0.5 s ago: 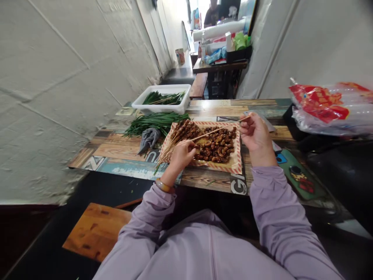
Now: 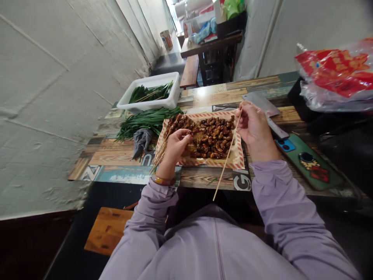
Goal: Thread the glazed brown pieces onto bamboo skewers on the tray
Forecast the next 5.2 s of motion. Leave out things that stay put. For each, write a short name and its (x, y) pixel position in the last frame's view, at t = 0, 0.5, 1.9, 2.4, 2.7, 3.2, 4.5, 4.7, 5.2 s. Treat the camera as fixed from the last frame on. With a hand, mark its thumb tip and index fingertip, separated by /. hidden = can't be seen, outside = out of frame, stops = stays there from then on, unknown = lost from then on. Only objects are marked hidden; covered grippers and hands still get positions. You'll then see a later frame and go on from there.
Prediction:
bamboo skewer: (227, 156) (222, 160) (221, 151) (221, 158) (220, 159) (219, 158) (216, 151) (219, 149) (220, 156)
glazed brown piece: (192, 135) (198, 127) (201, 126) (203, 128) (202, 129) (202, 130) (195, 126) stops
left hand: (193, 135)/(192, 132) (199, 129)/(198, 125) (202, 129)/(199, 128) (204, 131)/(203, 129) (202, 130)/(201, 129) (201, 130)/(202, 129) (192, 125)/(194, 123) stops
right hand: (241, 103)/(243, 108) (228, 108)/(229, 114) (206, 128)/(206, 131) (204, 130)/(207, 135) (204, 131)/(208, 136) (203, 131)/(207, 137) (208, 129)/(204, 127) (207, 132)/(203, 128) (204, 138)/(197, 134)

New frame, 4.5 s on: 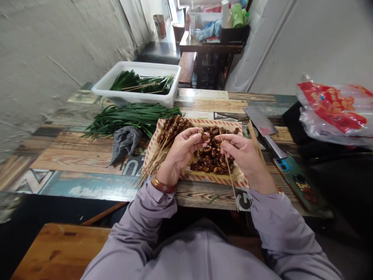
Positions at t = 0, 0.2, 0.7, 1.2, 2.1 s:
bamboo skewer: (228, 169) (233, 167) (232, 174) stops
right hand: (221, 143)/(215, 139) (220, 146)/(213, 140) (212, 151)/(205, 146) stops

